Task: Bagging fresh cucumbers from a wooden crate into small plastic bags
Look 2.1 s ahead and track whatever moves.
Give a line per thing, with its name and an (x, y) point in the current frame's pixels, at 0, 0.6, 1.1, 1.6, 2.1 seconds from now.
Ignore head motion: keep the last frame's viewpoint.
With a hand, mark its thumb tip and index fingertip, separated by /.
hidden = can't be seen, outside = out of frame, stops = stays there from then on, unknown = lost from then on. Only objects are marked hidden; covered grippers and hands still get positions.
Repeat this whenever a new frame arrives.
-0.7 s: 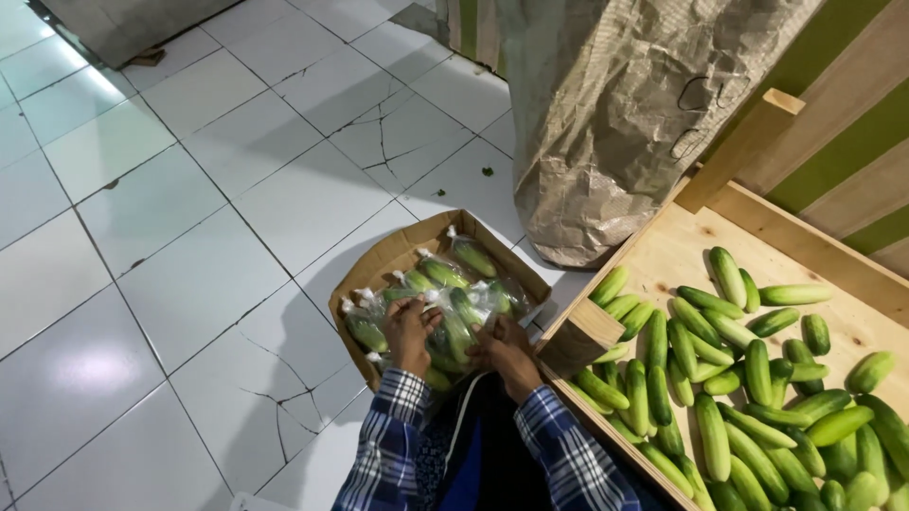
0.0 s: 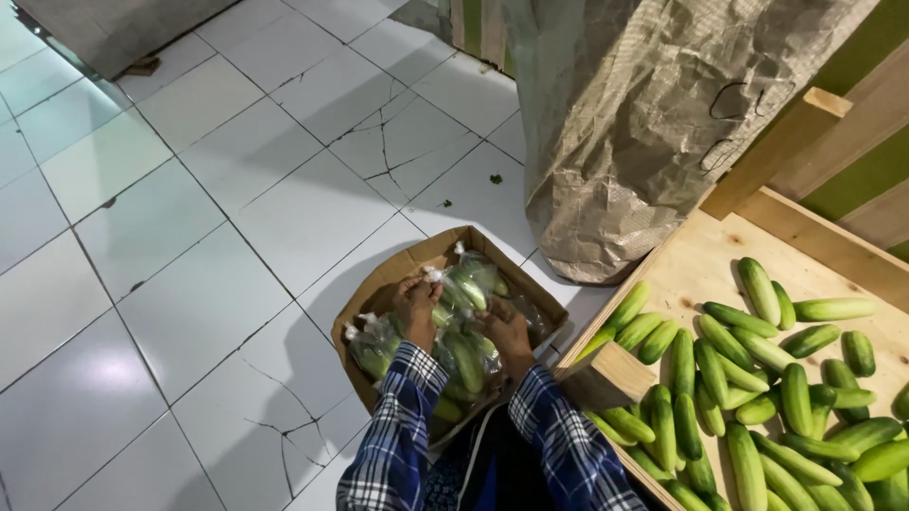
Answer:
left hand: (427, 278)/(425, 281) (419, 282)/(416, 279) (427, 277)/(423, 272) (513, 345)/(517, 355) (717, 459)/(712, 457)
right hand: (480, 310)/(483, 302) (464, 320)/(470, 294) (478, 321)/(478, 308) (558, 417)/(555, 418) (807, 493)/(784, 471)

